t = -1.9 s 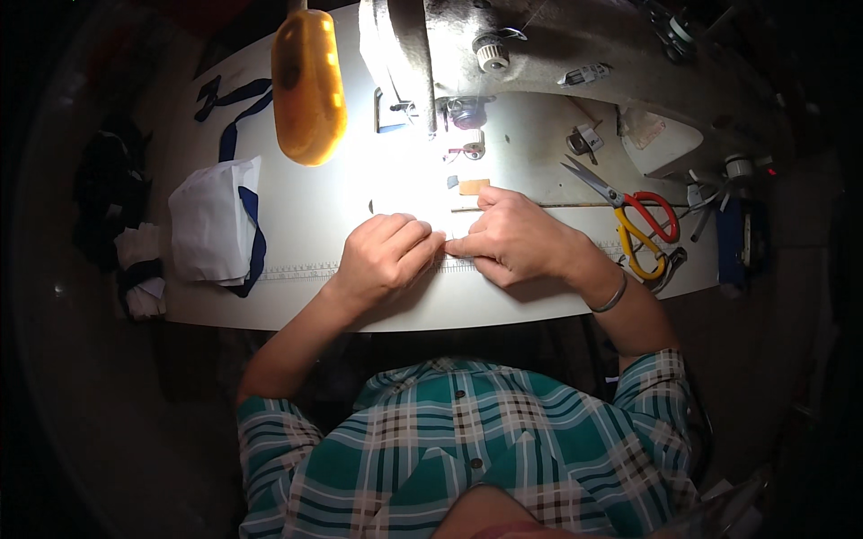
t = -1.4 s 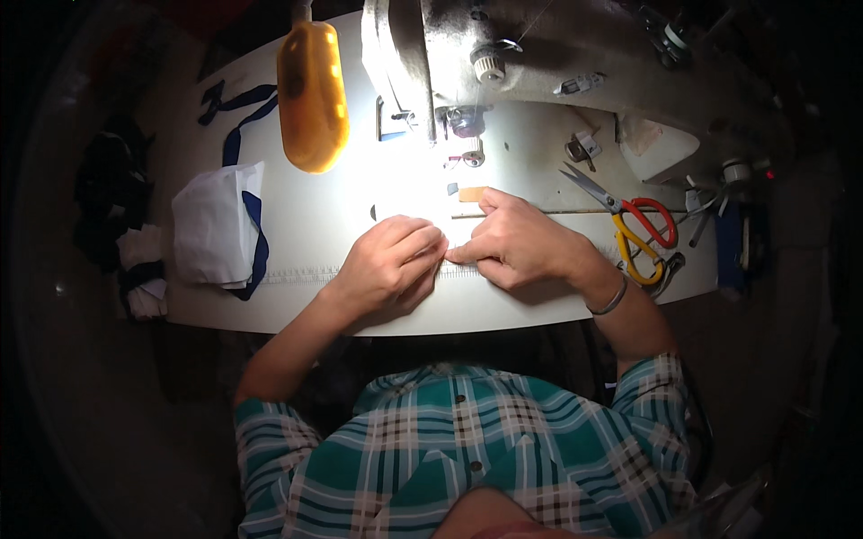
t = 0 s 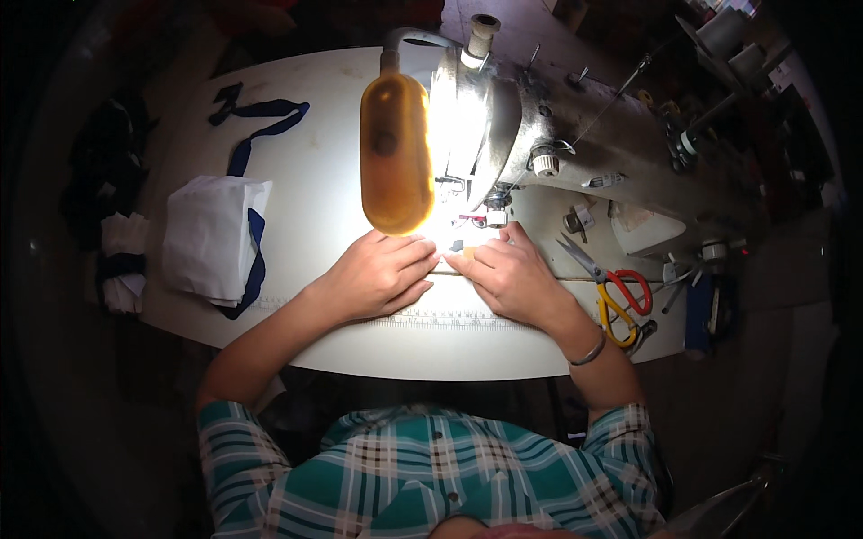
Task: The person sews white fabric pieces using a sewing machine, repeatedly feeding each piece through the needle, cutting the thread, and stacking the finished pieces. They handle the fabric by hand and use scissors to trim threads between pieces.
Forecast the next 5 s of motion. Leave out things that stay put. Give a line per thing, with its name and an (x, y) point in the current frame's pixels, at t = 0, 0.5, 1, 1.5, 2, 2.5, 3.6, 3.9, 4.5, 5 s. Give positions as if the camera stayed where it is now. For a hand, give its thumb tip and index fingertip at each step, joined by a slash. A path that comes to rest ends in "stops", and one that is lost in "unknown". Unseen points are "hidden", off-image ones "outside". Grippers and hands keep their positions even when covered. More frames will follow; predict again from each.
white fabric piece: (423, 232) (432, 230) (437, 239) (398, 165) (422, 150) (426, 107) (402, 103) (402, 103) (402, 103) hidden
white fabric piece: hidden hidden hidden hidden hidden hidden (229, 219) (225, 224) (214, 221) (386, 281)
left hand: (424, 283)/(436, 257) (428, 262)/(436, 237) (432, 249)/(435, 222) (420, 221)/(423, 220) (423, 194)/(437, 177) (428, 159)/(437, 131) (185, 237)/(180, 241) (180, 240)/(174, 240) (222, 220)/(205, 216) (360, 263)/(355, 249)
right hand: (469, 269)/(448, 259) (468, 256)/(450, 244) (472, 246)/(450, 231) (477, 250)/(454, 234) (481, 255)/(461, 236) (488, 252)/(467, 237) (489, 255)/(471, 245) (485, 256)/(467, 246) stops

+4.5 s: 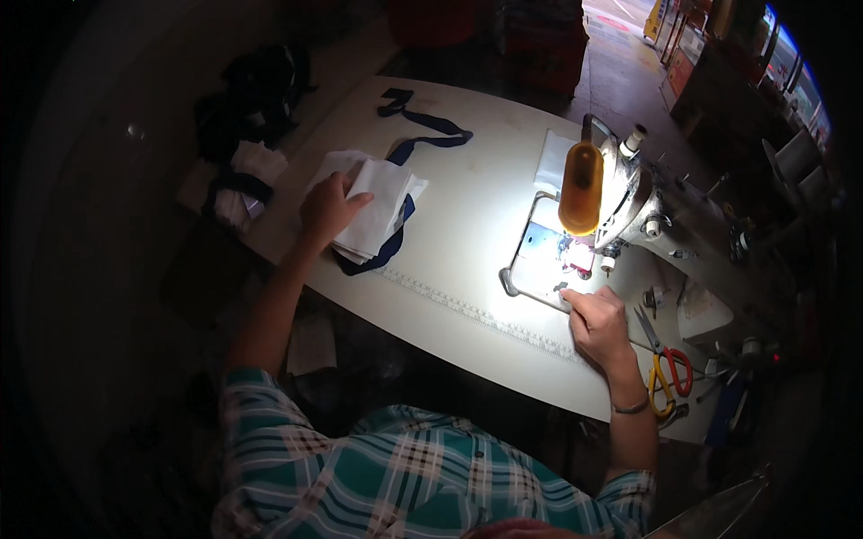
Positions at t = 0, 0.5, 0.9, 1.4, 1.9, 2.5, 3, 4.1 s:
white fabric piece: (357, 191) (497, 295) (503, 298) (503, 303) (506, 302) (514, 300) (527, 292) (533, 262)
left hand: (365, 194)/(349, 184) (484, 272)/(481, 261) (526, 268)/(528, 253) (536, 270)/(530, 268) (535, 268)/(526, 263) (518, 297)/(539, 285) (529, 286)/(548, 274) (525, 313)/(533, 309)
right hand: (574, 307)/(564, 294) (571, 305)/(561, 294) (558, 308)/(544, 292) (551, 309)/(540, 292) (556, 308)/(545, 291) (560, 302)/(546, 285) (568, 295)/(555, 277) (570, 300)/(554, 285)

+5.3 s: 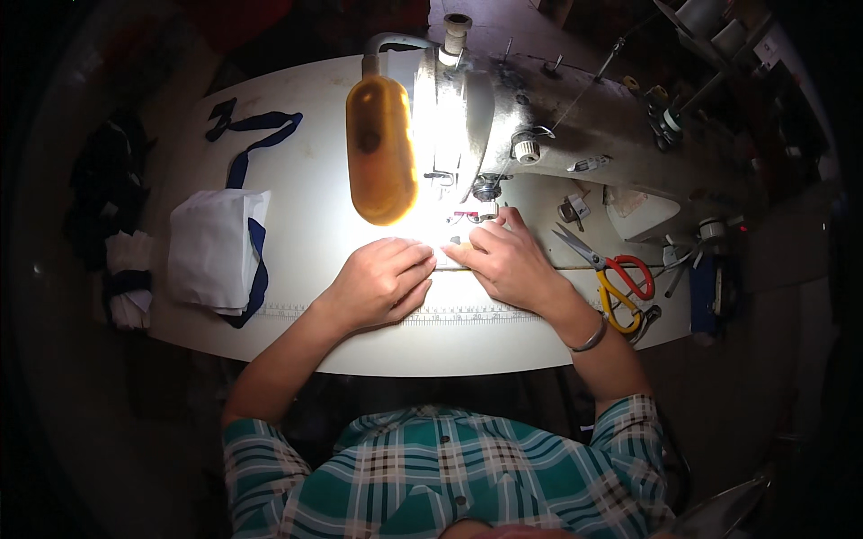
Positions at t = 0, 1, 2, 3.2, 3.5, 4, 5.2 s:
white fabric piece: (415, 222) (418, 217) (402, 160) (398, 104) stops
stack of white fabric pieces: (214, 249) (214, 249) (214, 249) (229, 246) (237, 243) (241, 244) (199, 201)
long navy fabric strip: (259, 259) (259, 259) (259, 259) (259, 259) (259, 259) (273, 248) (190, 313)
left hand: (424, 281)/(433, 263) (431, 255)/(430, 227) (420, 213)/(429, 199) (230, 220)/(234, 173) (233, 224)/(249, 184) (238, 222)/(246, 186) (171, 224)/(188, 208)
right hand: (470, 257)/(445, 250) (469, 245)/(446, 229) (477, 252)/(461, 240) (481, 248)/(461, 235) (479, 250)/(458, 240) (284, 217)/(288, 205) (275, 327)/(250, 293)

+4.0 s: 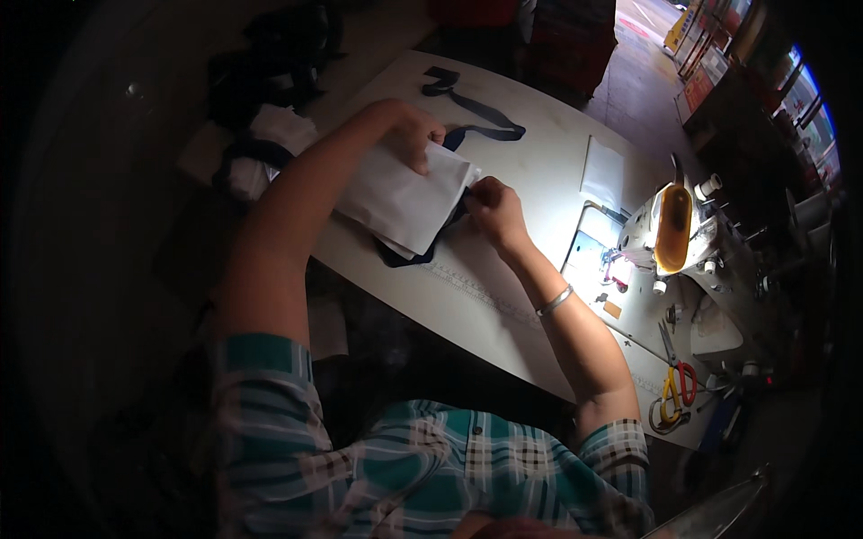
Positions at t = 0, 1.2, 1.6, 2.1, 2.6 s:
stack of white fabric pieces: (407, 197) (414, 139) (426, 174) stops
long navy fabric strip: (450, 220) (337, 226) stops
left hand: (415, 177)/(430, 151) (376, 139)/(383, 136) (377, 182)/(360, 167) (369, 138)/(363, 141) (437, 145)/(425, 138)
right hand: (465, 199)/(471, 192) (422, 286)/(415, 244) (519, 314)/(511, 293) (592, 343)/(586, 331) (611, 341)/(603, 330)

